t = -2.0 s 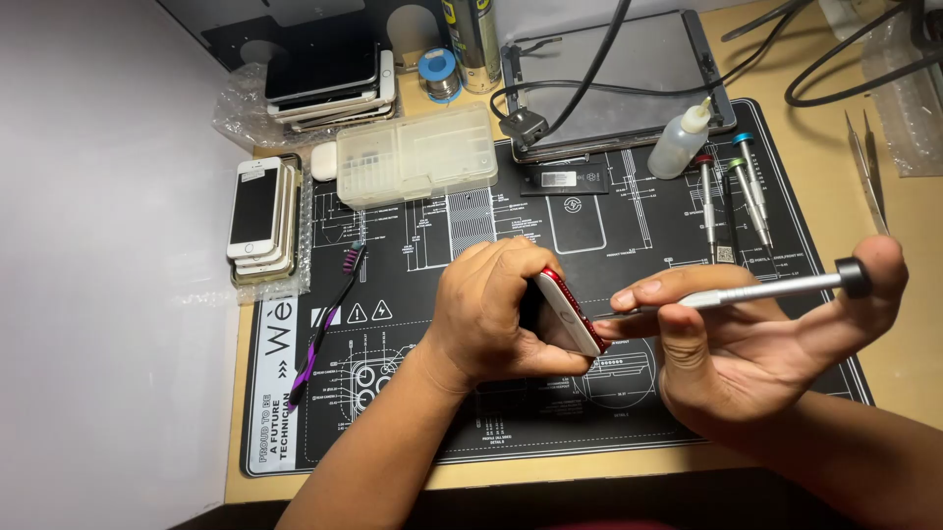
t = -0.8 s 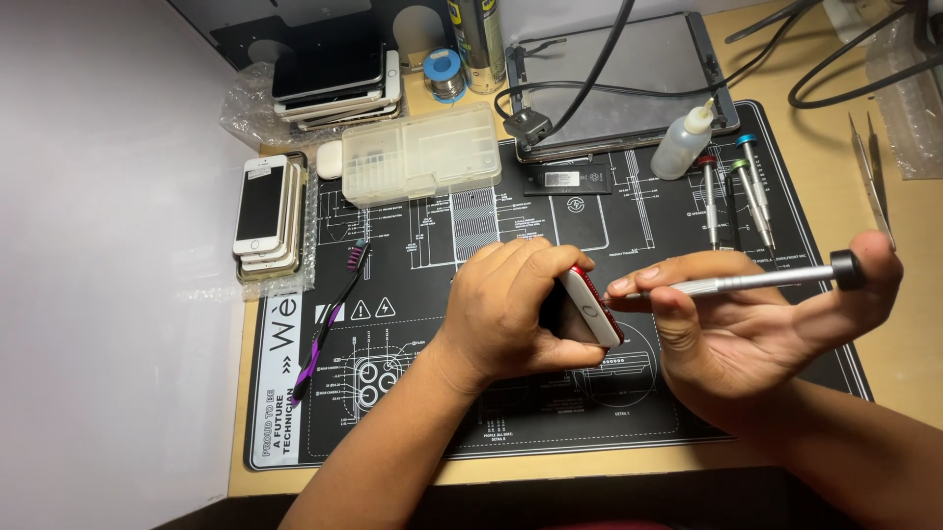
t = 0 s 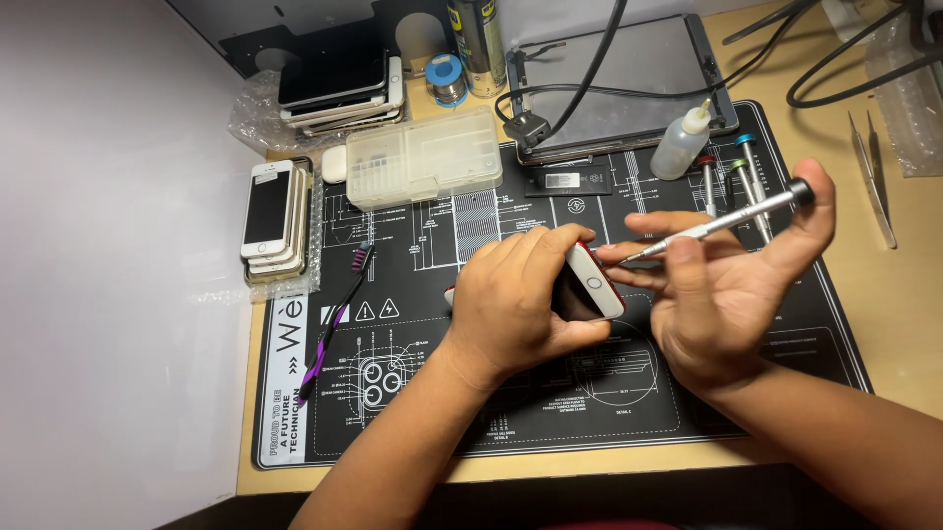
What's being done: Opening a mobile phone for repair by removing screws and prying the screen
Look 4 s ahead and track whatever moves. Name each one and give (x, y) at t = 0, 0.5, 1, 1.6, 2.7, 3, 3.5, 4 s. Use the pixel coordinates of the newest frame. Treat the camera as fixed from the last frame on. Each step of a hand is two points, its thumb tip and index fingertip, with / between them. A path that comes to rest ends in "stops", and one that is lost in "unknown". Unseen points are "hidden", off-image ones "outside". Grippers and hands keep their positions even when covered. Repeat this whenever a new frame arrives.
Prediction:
red iPhone with white front: (572, 287) (547, 282) stops
silver screwdriver with black cap: (718, 225) (647, 214) (635, 221) (635, 222) (635, 220) (635, 219) (635, 221) (629, 231)
left hand: (600, 309)/(585, 238) (574, 310)/(555, 243) (575, 312)/(540, 261) (574, 313)/(541, 260) (576, 314)/(544, 258) (576, 316)/(546, 254) (574, 318)/(544, 255) (580, 325)/(550, 241)
right hand: (680, 232)/(791, 173) (624, 217)/(691, 170) (627, 224)/(670, 185) (632, 227)/(670, 185) (608, 224)/(671, 178) (613, 223)/(670, 180) (616, 230)/(670, 181) (616, 253)/(620, 193)

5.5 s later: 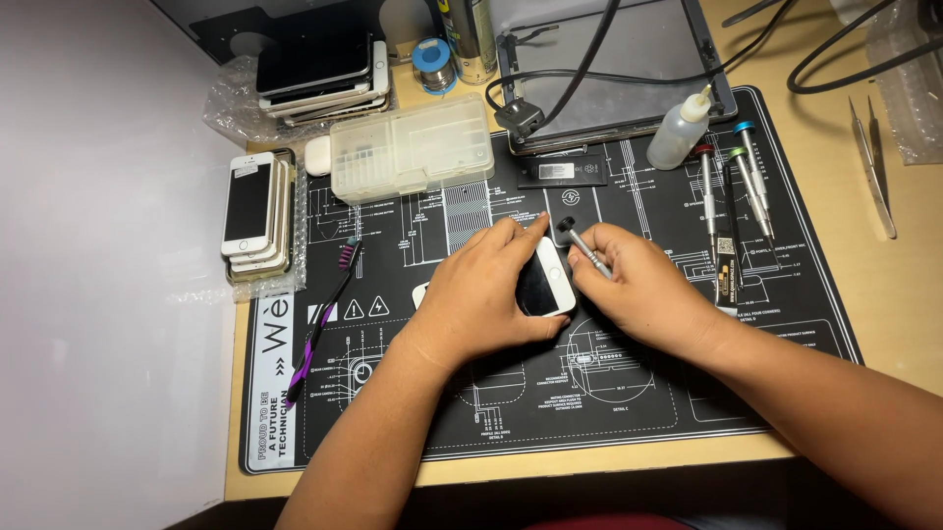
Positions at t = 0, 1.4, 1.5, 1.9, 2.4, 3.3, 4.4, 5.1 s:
red iPhone with white front: (530, 284) (508, 294) stops
silver screwdriver with black cap: (591, 256) (621, 216) stops
left hand: (559, 325)/(545, 218) (433, 197)/(439, 173) (376, 183)/(381, 152) (368, 199)/(375, 161) (367, 192)/(379, 166) (357, 173)/(369, 150) (365, 190)/(370, 175) (454, 179)/(449, 137)
right hand: (574, 259)/(573, 270) (609, 216)/(606, 225) stops

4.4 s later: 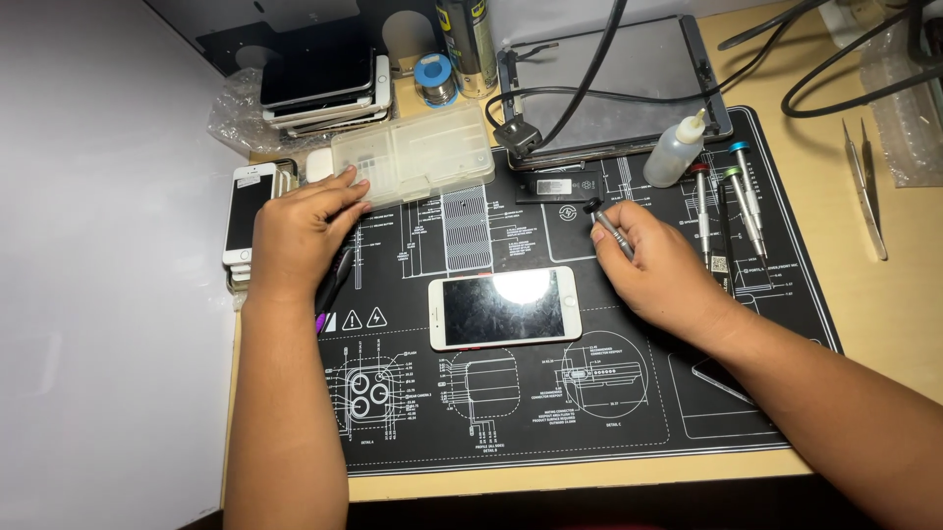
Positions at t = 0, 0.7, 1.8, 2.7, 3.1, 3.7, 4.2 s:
silver screwdriver with black cap: (613, 233) (612, 233) (614, 232) (592, 238) (598, 233) (550, 247) (491, 199)
translucent plastic compartment box: (413, 156) (418, 145) (433, 155) (407, 155) stops
left hand: (365, 204)/(371, 189) (454, 195)/(450, 154) (427, 106)/(422, 100) (574, 253)/(569, 248) (544, 230)/(539, 228) (410, 176)/(406, 175) (415, 175)/(409, 177)
right hand: (602, 233)/(600, 242) (603, 233)/(599, 241) (597, 232)/(607, 249) (580, 246)/(575, 262) (578, 234)/(566, 249) (527, 242)/(507, 221) (485, 201)/(471, 184)

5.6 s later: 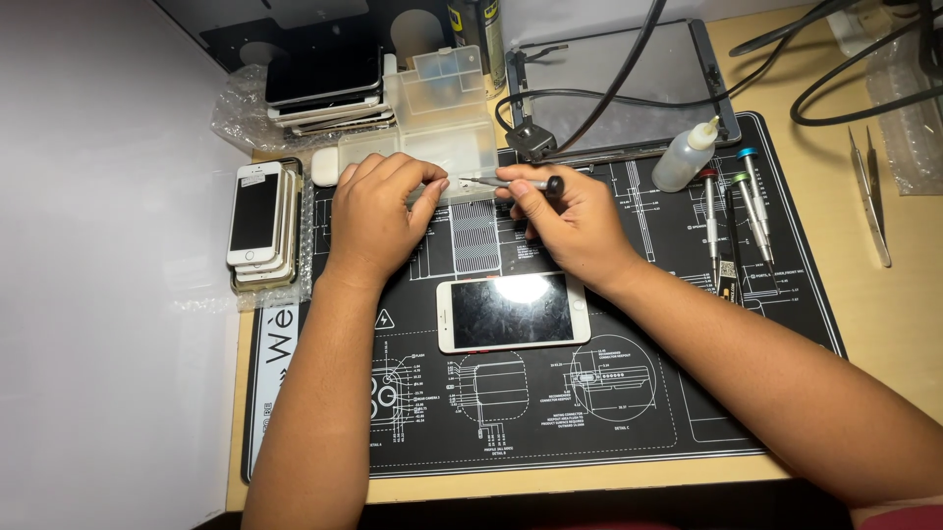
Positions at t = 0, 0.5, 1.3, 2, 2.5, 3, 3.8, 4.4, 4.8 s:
silver screwdriver with black cap: (513, 184) (501, 240) (476, 209) (489, 211) (517, 183) (514, 186) (530, 167) (499, 165) (503, 168)
left hand: (442, 181)/(438, 181) (437, 176)/(432, 178) (437, 177)/(431, 178) (451, 175)/(448, 177) (458, 179)/(459, 178) (446, 176)/(447, 175) (459, 190)/(460, 180) (472, 192)/(471, 184) (471, 194)/(472, 185)
right hand: (517, 183)/(504, 173) (500, 235)/(489, 228) (483, 213)/(473, 190) (495, 218)/(493, 205) (517, 186)/(516, 176) (511, 192)/(510, 181) (526, 175)/(522, 166) (498, 153)/(518, 164) (504, 166)/(510, 166)

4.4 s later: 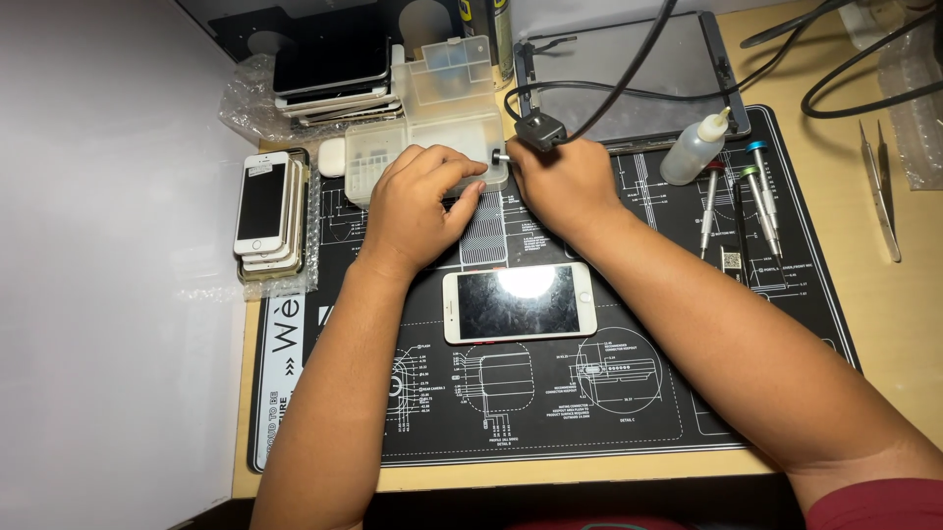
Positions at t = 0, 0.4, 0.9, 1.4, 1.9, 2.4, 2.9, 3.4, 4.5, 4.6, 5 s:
red iPhone with white front: (519, 303) (519, 303) (519, 303) (519, 303) (537, 304) (540, 300) (536, 257) (532, 244) stops
silver screwdriver with black cap: (507, 158) (511, 161) (528, 144) (534, 174) (584, 230) (614, 206) (704, 192) (717, 205) (699, 207) (697, 209) (678, 190)
left hand: (480, 183)/(480, 175) (479, 185)/(480, 176) (475, 184)/(480, 176) (493, 214)/(485, 207) (528, 359)/(526, 256) (529, 351)/(552, 256) (549, 306)/(543, 227) (540, 283)/(524, 206) (543, 288)/(532, 211) (544, 288)/(533, 209) (540, 289)/(535, 200)
right hand: (506, 145)/(526, 157) (512, 158)/(518, 158) (537, 148)/(543, 151) (541, 187)/(557, 185) (614, 251)/(606, 238) (608, 203)/(600, 184) (694, 187)/(713, 164) (676, 208)/(834, 164) (666, 212)/(803, 168) (663, 215)/(798, 170) (658, 194)/(774, 112)

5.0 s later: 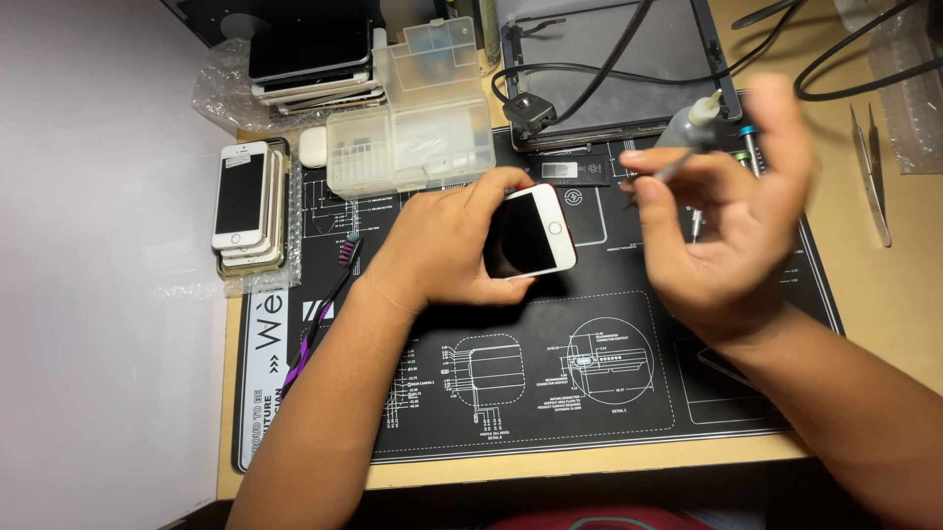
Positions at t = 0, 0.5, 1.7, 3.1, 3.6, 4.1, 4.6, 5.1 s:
red iPhone with white front: (519, 236) (522, 255) (521, 252) (520, 252) (520, 250) (522, 252) (521, 249) (519, 261)
silver screwdriver with black cap: (667, 172) (629, 161) (763, 139) (754, 153) stops
flat black pry tool: (719, 271) (719, 271) (719, 271) (719, 271) (719, 272) (648, 309) (635, 305) (614, 186)
left hand: (528, 280)/(522, 188) (526, 304)/(526, 216) (529, 295)/(526, 219) (527, 295)/(525, 218) (528, 296)/(526, 217) (529, 296)/(534, 213) (529, 294)/(534, 211) (552, 280)/(533, 194)
right hand: (647, 179)/(767, 91) (648, 205)/(651, 193) (773, 157)/(779, 140) (728, 301)/(729, 220) (716, 316)/(726, 233) (696, 307)/(666, 302) (666, 302)/(665, 302) (611, 193)/(636, 170)

